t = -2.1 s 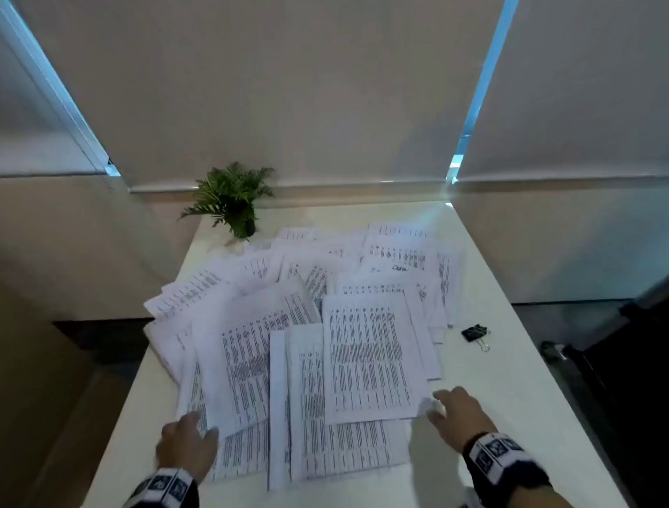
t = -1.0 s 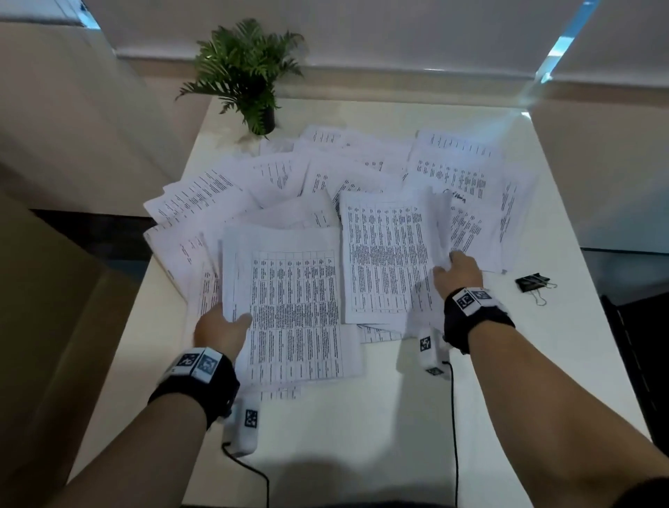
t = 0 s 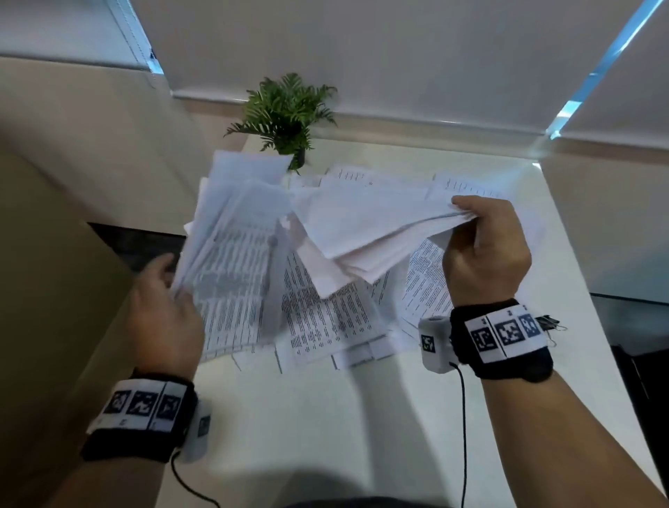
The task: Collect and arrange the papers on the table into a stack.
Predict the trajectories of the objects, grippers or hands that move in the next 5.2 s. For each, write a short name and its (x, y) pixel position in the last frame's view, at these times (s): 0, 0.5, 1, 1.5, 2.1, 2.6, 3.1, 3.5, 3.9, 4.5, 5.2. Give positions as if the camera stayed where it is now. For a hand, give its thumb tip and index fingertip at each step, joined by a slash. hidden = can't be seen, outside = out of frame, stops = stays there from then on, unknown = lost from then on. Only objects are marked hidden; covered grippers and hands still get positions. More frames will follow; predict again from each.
bundle of printed sheets: (235, 267) (293, 296) (310, 286) (288, 258) (366, 341) (380, 271) (399, 303) (394, 292) (377, 237) (390, 297) (467, 360)
small bunch of printed sheets: (371, 230) (380, 259) (379, 252) (391, 259) hidden hidden hidden hidden hidden hidden hidden
left hand: (183, 286)/(166, 257) (261, 304)/(250, 304) (273, 305)/(267, 297) (236, 268)/(213, 243) (316, 326)/(310, 317) (318, 288)/(312, 242) (339, 283)/(321, 249) (349, 253)/(362, 239) (345, 283)/(321, 266) (331, 311)/(318, 274) (412, 354)/(425, 320)
right hand: (475, 217)/(461, 199) (434, 275)/(431, 278) (398, 290)/(401, 279) (415, 287)/(427, 261) (408, 338)/(416, 308) (436, 295)/(445, 271) (452, 292)/(494, 230) (439, 261)/(437, 246) (433, 292)/(436, 291) (439, 307)/(453, 282) (524, 376)/(532, 385)

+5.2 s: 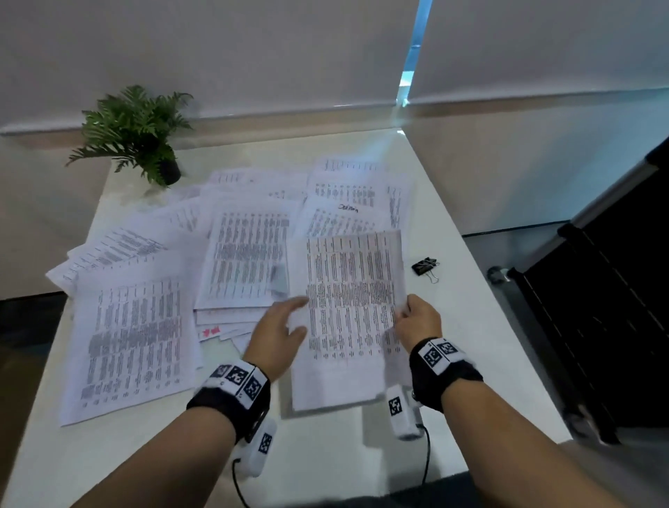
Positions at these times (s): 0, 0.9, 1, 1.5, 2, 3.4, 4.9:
bundle of printed sheets: (348, 314) (445, 349) (448, 335) stops
bundle of printed sheets with handwritten heading: (340, 222) (340, 222) (340, 222) (328, 241) (246, 264) (180, 344) (243, 331)
left hand: (303, 326)/(308, 291) (392, 350)/(395, 337) (359, 331)/(362, 317) (211, 299)/(191, 289) (222, 282)/(210, 286) (142, 371)/(127, 374) (115, 373)/(59, 371)
right hand: (406, 313)/(409, 318) (478, 332)/(470, 317) (438, 309)/(432, 302) (344, 306)/(326, 276) (259, 292)/(266, 294) (316, 310)/(307, 290) (299, 309)/(302, 296)

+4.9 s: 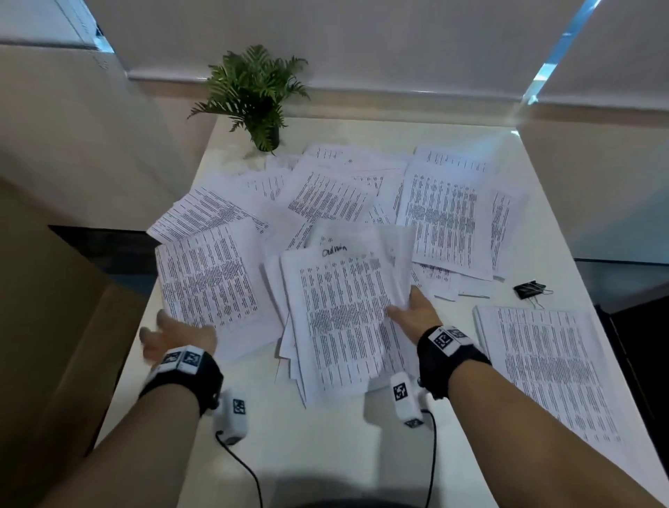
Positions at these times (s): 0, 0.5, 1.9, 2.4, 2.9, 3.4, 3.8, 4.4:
bundle of printed sheets with handwritten heading: (340, 319) (345, 283) (315, 285) (353, 306) (383, 259) (404, 278) (395, 272) (396, 261)
left hand: (208, 328)/(161, 314) (183, 261)/(180, 267) (261, 304)/(240, 262) (314, 320)/(277, 297) (330, 262)/(284, 211) (352, 265)/(341, 227) (340, 275)/(333, 248) (354, 289)/(350, 282)
right hand: (392, 307)/(395, 294) (396, 281)/(395, 280) (416, 303)/(412, 300) (419, 319)/(414, 298) (450, 268)/(460, 223) (476, 272)/(522, 203) (459, 282)/(481, 232) (453, 306)/(455, 291)

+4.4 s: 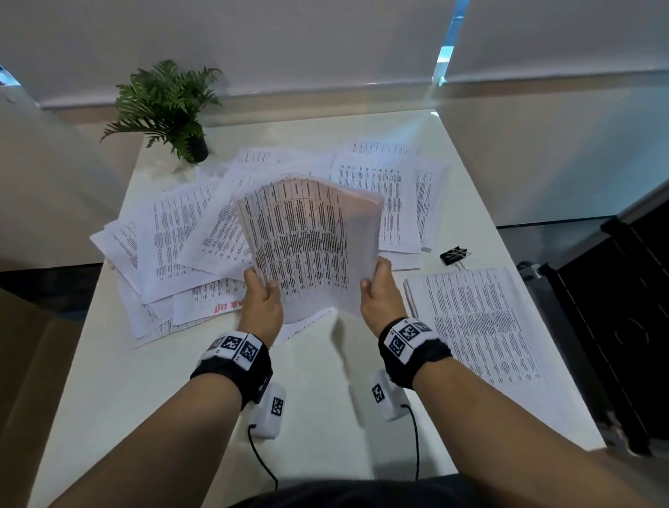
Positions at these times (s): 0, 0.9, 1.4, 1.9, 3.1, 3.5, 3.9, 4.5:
bundle of printed sheets with handwritten heading: (308, 246) (475, 347) (462, 313) stops
bundle of printed sheets: (222, 230) (222, 230) (222, 230) (246, 229) (280, 294) (228, 292) (210, 297) (171, 253)
small bunch of printed sheets: (378, 189) (378, 189) (378, 189) (378, 189) (342, 210) (321, 242) (291, 209) (258, 180)
left hand: (273, 279)/(270, 273) (441, 374)/(436, 369) (420, 341)/(411, 324) (212, 270)/(189, 257) (195, 275)/(185, 282) (165, 298)/(150, 303) (139, 307)/(134, 302) (108, 286)/(110, 291)
right hand: (366, 279)/(368, 265) (548, 358)/(546, 321) (513, 333)/(521, 300) (339, 258)/(348, 230) (328, 256)/(344, 236) (354, 236)/(369, 235) (325, 200)/(324, 187) (302, 175)/(309, 182)

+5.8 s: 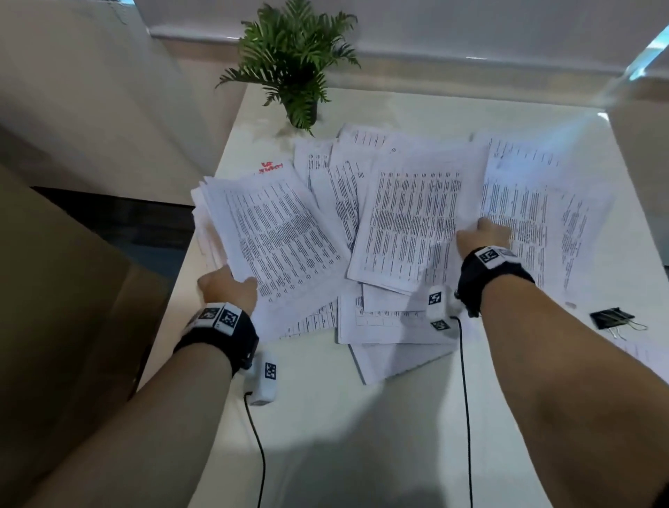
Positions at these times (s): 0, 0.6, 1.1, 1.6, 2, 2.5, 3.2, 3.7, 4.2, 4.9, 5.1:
bundle of printed sheets: (277, 241) (305, 191) (368, 305) (422, 315) (472, 246) (484, 262) (474, 297) (476, 292) (442, 274) (621, 435) (628, 450)
small bunch of printed sheets: (413, 220) (397, 276) (472, 297) hidden hidden hidden hidden hidden hidden hidden hidden
left hand: (252, 278)/(244, 278) (220, 248)/(233, 196) (319, 326)/(312, 313) (365, 328)/(350, 308) (402, 280)/(375, 217) (412, 260)/(404, 230) (429, 305)/(387, 253) (421, 305)/(412, 264) (392, 297)/(390, 286) (589, 455)/(580, 449) (590, 467)/(587, 476)
right hand: (468, 233)/(470, 233) (457, 292)/(455, 285) (472, 341)/(469, 321) (490, 326)/(499, 297) (580, 275)/(592, 269) (577, 267)/(578, 245) (575, 315)/(612, 260) (565, 320)/(584, 270) (523, 308)/(523, 300) outside outside

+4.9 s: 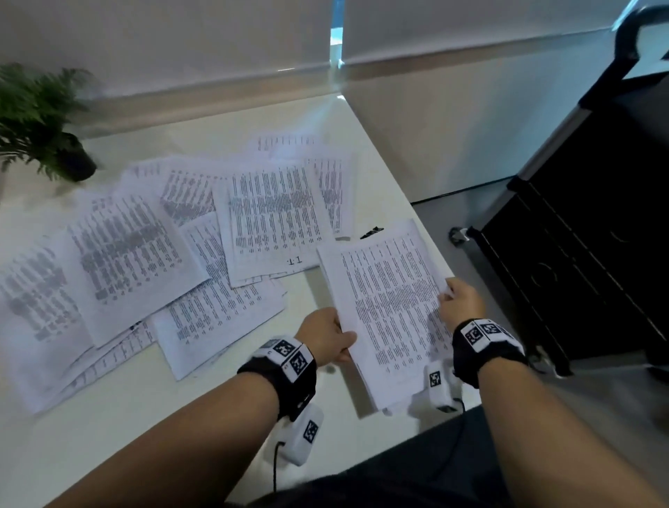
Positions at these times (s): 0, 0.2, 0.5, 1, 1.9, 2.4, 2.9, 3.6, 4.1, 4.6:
bundle of printed sheets: (389, 312) (402, 321) (397, 319) (405, 293) stops
bundle of printed sheets marked I.T.: (274, 218) (274, 218) (274, 218) (258, 212) (43, 230) (16, 213) (75, 311) (106, 327) outside outside
small bunch of printed sheets: (214, 304) (214, 304) (214, 304) (214, 304) (214, 304) (214, 304) (206, 273) (220, 290) (191, 293) (226, 297)
left hand: (354, 335)/(349, 334) (367, 344)/(360, 350) (369, 339)/(357, 342) (148, 291)/(136, 287) outside/(16, 220) outside (47, 350)/(15, 360) (87, 373)/(68, 376) outside outside
right hand: (449, 298)/(438, 296) (464, 311)/(452, 306) (450, 308)/(446, 276) (310, 247)/(324, 222) (184, 194)/(162, 186) (160, 188)/(158, 142) (240, 258)/(250, 263) (248, 291)/(253, 285) (234, 269)/(236, 272) (271, 286)/(268, 284)

